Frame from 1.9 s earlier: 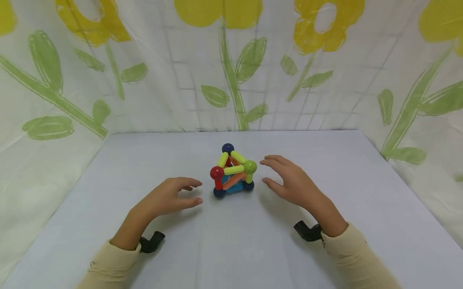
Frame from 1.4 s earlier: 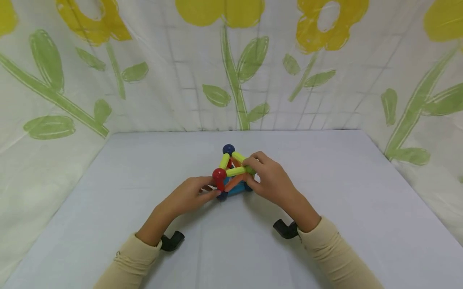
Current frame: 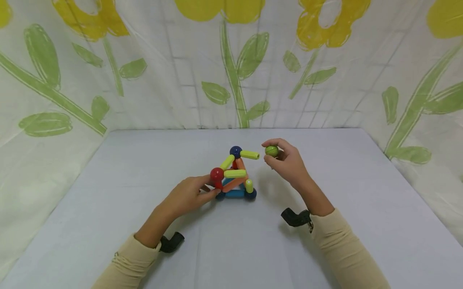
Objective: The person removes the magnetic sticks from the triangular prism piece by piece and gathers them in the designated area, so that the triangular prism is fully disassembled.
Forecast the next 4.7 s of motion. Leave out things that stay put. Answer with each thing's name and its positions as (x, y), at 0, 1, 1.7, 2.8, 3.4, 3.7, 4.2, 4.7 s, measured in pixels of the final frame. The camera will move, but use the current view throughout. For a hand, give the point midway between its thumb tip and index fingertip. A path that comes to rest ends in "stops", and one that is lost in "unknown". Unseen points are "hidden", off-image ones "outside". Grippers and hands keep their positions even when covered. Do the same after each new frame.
green magnetic ball: (271, 151) (271, 167) stops
short lime-green magnetic stick: (250, 155) (250, 155) (249, 154) (260, 162) (285, 177) stops
right hand: (262, 152) (268, 166) (262, 149) (263, 163) (287, 176) (286, 178) (279, 175) (249, 188)

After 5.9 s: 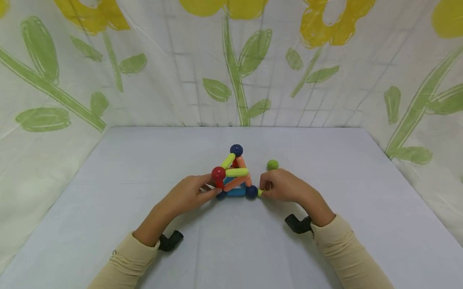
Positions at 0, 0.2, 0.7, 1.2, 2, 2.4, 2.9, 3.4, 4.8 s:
short lime-green magnetic stick: (262, 193) (262, 194) (288, 189) (285, 183) stops
short lime-green magnetic stick: (237, 172) (237, 172) (237, 172) (237, 172) (237, 172) (237, 176) (236, 186) (256, 180) (286, 187)
right hand: (260, 194) (262, 195) (286, 189) (286, 182) (247, 175) (237, 181) (238, 189) (258, 183) (290, 186)

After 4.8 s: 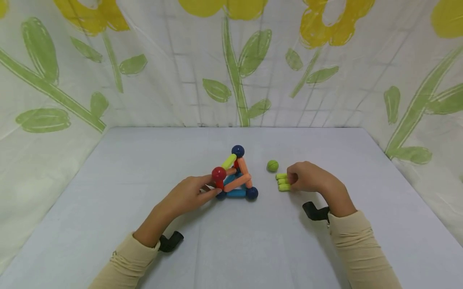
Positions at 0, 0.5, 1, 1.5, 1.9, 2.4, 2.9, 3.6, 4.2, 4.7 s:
long orange magnetic stick: (237, 183) (237, 182) (239, 208) (259, 189) (296, 180) (315, 177) (311, 175) stops
right hand: (290, 186) (247, 180) (243, 200) (269, 190) (304, 179) (323, 176) (317, 175) (246, 160) (238, 159) (235, 159)

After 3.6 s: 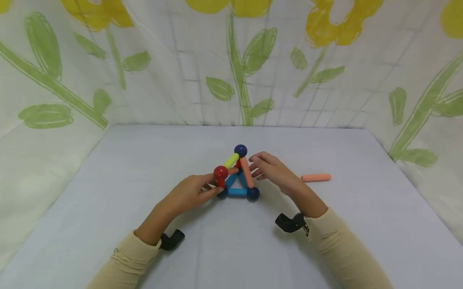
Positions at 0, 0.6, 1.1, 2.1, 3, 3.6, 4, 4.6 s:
long orange magnetic stick: (247, 172) (248, 171) (247, 172) (264, 177) (314, 178) (317, 186) (317, 184) (324, 183)
right hand: (249, 159) (241, 159) (238, 159) (255, 176) (307, 181) (314, 186) (314, 184) (267, 161)

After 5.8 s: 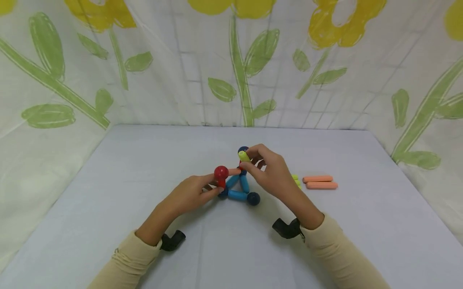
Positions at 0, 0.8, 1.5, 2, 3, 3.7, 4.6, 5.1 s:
short lime-green magnetic stick: (244, 157) (272, 199) (296, 203) (293, 196) stops
dark blue magnetic ball: (243, 150) (244, 153) (245, 153) (245, 153) (244, 153) (246, 144) (283, 152) (287, 163)
right hand: (241, 161) (268, 201) (293, 204) (291, 197) (242, 153) (242, 144) (277, 151) (286, 162)

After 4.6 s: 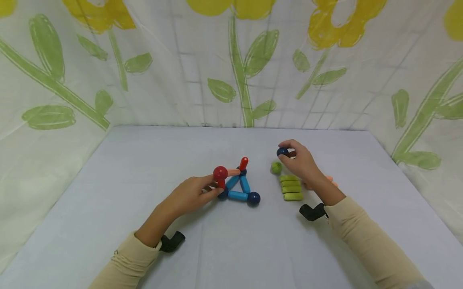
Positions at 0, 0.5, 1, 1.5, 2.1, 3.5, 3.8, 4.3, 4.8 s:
dark blue magnetic ball: (283, 153) (287, 163) stops
dark blue magnetic ball: (253, 198) (254, 199) (253, 199) (257, 206) (260, 205) (298, 166) stops
right hand: (277, 152) (285, 163) (283, 161) (245, 208) (251, 209) (296, 164) (287, 161) (240, 163) (239, 174)

